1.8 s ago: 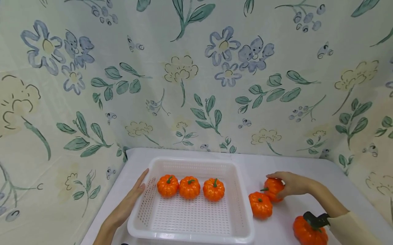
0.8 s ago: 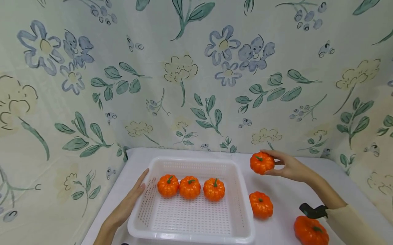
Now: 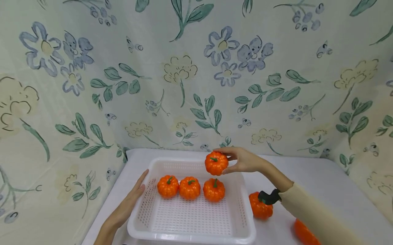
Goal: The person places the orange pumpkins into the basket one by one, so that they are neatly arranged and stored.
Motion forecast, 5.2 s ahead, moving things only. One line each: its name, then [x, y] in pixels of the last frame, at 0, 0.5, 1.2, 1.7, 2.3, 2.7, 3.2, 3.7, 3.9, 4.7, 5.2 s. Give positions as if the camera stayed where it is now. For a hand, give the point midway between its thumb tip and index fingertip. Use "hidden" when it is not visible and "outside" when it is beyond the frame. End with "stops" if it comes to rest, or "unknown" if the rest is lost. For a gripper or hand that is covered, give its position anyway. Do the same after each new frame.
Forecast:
small orange pumpkin: [216, 163] [185, 177] [163, 205] [159, 215] stops
right hand: [220, 163] [189, 177] [165, 202] [162, 213] [164, 216] [165, 213] [185, 191] [244, 172] [259, 179] [263, 205] [263, 203]

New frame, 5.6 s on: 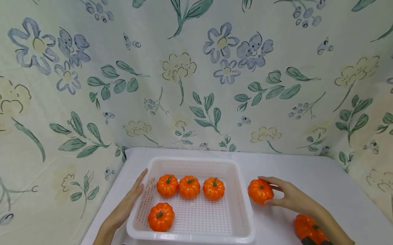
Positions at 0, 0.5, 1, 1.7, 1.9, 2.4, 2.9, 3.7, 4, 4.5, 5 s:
small orange pumpkin: [260, 191] [255, 167] [239, 162] [214, 168] [206, 174] [190, 195] [187, 209] [187, 215] stops
right hand: [263, 191] [258, 168] [243, 162] [217, 168] [208, 174] [191, 196] [189, 209] [189, 216] [189, 214] [201, 193] [251, 184]

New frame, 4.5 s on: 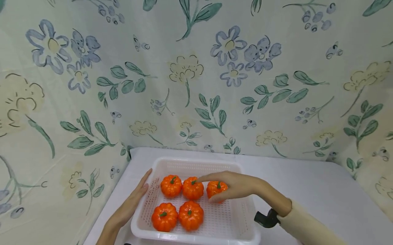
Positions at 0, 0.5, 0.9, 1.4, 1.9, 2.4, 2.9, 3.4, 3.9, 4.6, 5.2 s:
small orange pumpkin: [318, 234] [318, 234] [318, 234] [318, 234] [330, 240] [321, 236] [317, 232] [306, 210] [270, 185] [234, 194] [218, 213]
right hand: [205, 194] [256, 187] [286, 197] [317, 218] [315, 232] [309, 229] [304, 221] [287, 200] [265, 181] [229, 194] [219, 217]

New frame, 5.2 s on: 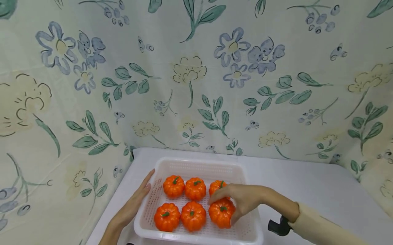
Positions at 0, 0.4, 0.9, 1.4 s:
small orange pumpkin: [222, 212] [221, 218] stops
right hand: [221, 217] [221, 223] stops

